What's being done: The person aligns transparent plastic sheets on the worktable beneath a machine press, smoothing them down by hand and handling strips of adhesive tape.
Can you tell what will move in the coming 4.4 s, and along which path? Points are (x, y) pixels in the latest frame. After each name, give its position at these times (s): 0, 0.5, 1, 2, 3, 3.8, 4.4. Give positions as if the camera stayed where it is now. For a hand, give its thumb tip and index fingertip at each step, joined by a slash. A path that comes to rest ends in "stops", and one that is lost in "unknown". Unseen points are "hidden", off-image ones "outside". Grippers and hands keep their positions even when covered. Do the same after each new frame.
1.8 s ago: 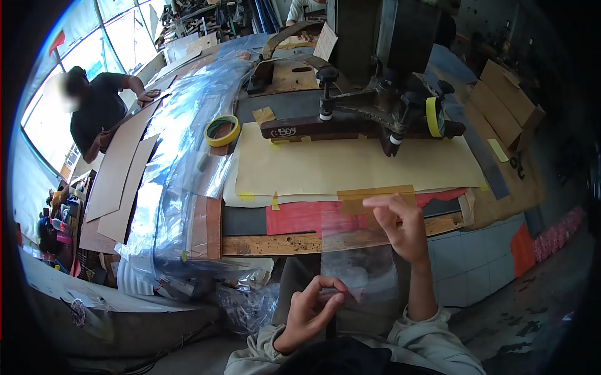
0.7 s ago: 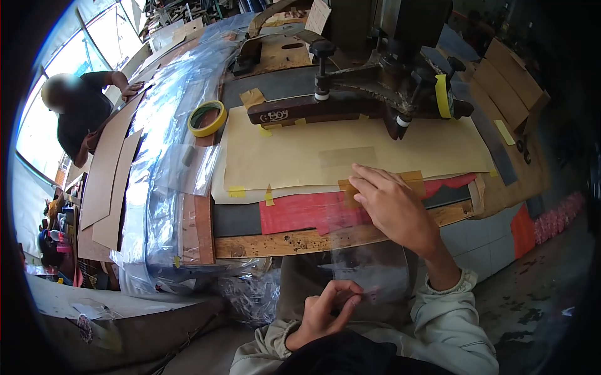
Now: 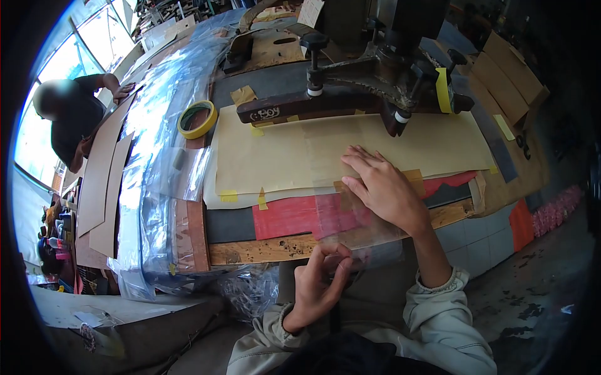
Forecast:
transparent plastic sheet: (349, 193) (348, 187) (343, 184) stops
left hand: (348, 259)/(343, 250) (343, 251)/(338, 242) (343, 248)/(332, 230) (339, 241)/(341, 235) stops
right hand: (347, 179)/(349, 157) (345, 171)/(347, 151) (343, 163)/(347, 146) (340, 157)/(343, 138) (341, 159)/(343, 140) unknown

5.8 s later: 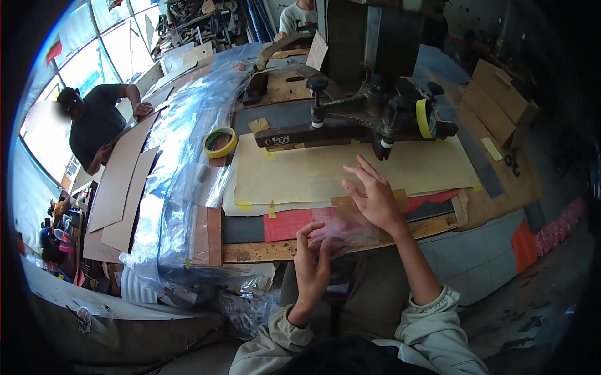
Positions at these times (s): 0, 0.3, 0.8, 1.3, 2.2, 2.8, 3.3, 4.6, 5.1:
transparent plastic sheet: (342, 204) (346, 227) (341, 244) (351, 264) (331, 254) (352, 244) (352, 238) (346, 221) (345, 215)
left hand: (328, 240)/(320, 225) (334, 259)/(322, 239) (328, 292)/(311, 287) (342, 290)/(351, 276) (327, 274)/(338, 256) (340, 296)/(350, 270) (345, 289)/(351, 265) (346, 271)/(348, 250) (343, 264)/(347, 243)
right hand: (345, 183)/(349, 166) (364, 208)/(360, 196) (368, 284)/(375, 261) (379, 307)/(365, 289) (351, 219)/(351, 212) (359, 194)/(360, 186) (331, 214)/(345, 192) (329, 200)/(338, 175) (328, 195)/(338, 170)

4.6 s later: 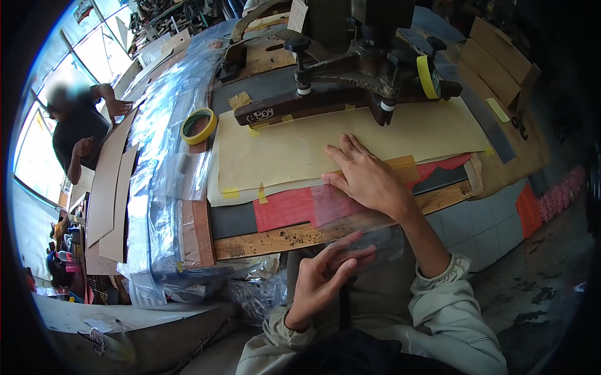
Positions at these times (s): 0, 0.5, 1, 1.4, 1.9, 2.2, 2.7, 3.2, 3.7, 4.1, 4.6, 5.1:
transparent plastic sheet: (349, 200) (348, 192) (348, 191) (345, 191) (345, 191) (346, 190) (345, 190) (342, 183) stops
left hand: (354, 260)/(355, 234) (350, 253)/(353, 226) (348, 253)/(351, 226) (346, 253)/(348, 227) (346, 253)/(346, 228) (347, 252)/(347, 227) (349, 254)/(350, 232) (342, 249)/(348, 233) (343, 249)/(350, 235) unknown
right hand: (326, 176)/(334, 145) (324, 170)/(333, 139) (325, 171)/(333, 140) (322, 170)/(331, 141) (322, 169)/(332, 142) (323, 168)/(333, 139) (323, 169)/(330, 139) (334, 214)/(332, 196) (336, 210)/(334, 197) unknown

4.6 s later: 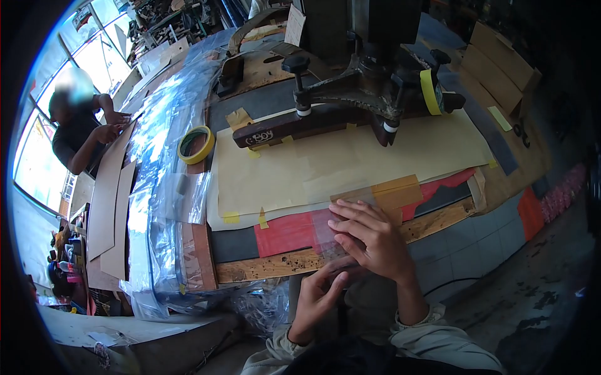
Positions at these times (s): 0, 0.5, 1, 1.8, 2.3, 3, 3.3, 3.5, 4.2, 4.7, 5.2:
transparent plastic sheet: (342, 208) (341, 208) (345, 226) (362, 244) (357, 251) (346, 229) (346, 220) (345, 208) (339, 197) stops
left hand: (345, 274)/(352, 259) (344, 273)/(352, 259) (338, 276)/(349, 260) (359, 332)/(368, 308) (355, 326)/(365, 301) (345, 293)/(349, 268) (345, 280)/(349, 254) (342, 268)/(346, 243) (337, 261)/(307, 228) (341, 264)/(332, 231) (341, 264)/(333, 232)
right hand: (338, 237)/(335, 224) (338, 237)/(334, 224) (375, 217)/(365, 213) (334, 179)/(323, 158) (334, 222)/(334, 202) (337, 213)/(339, 188) (337, 205)/(342, 188) (335, 195)/(339, 178) (335, 184)/(336, 162) (336, 176)/(335, 157) (337, 181)/(330, 156)

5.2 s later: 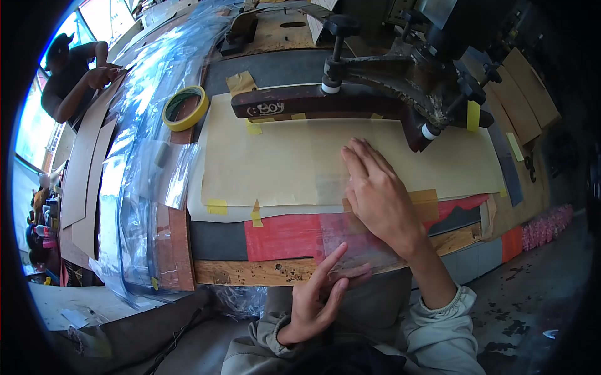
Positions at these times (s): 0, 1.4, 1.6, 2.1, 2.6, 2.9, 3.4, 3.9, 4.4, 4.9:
right hand: (353, 181)/(352, 150) (352, 176)/(352, 147) (386, 221)/(380, 202) (393, 235)/(400, 246) stops

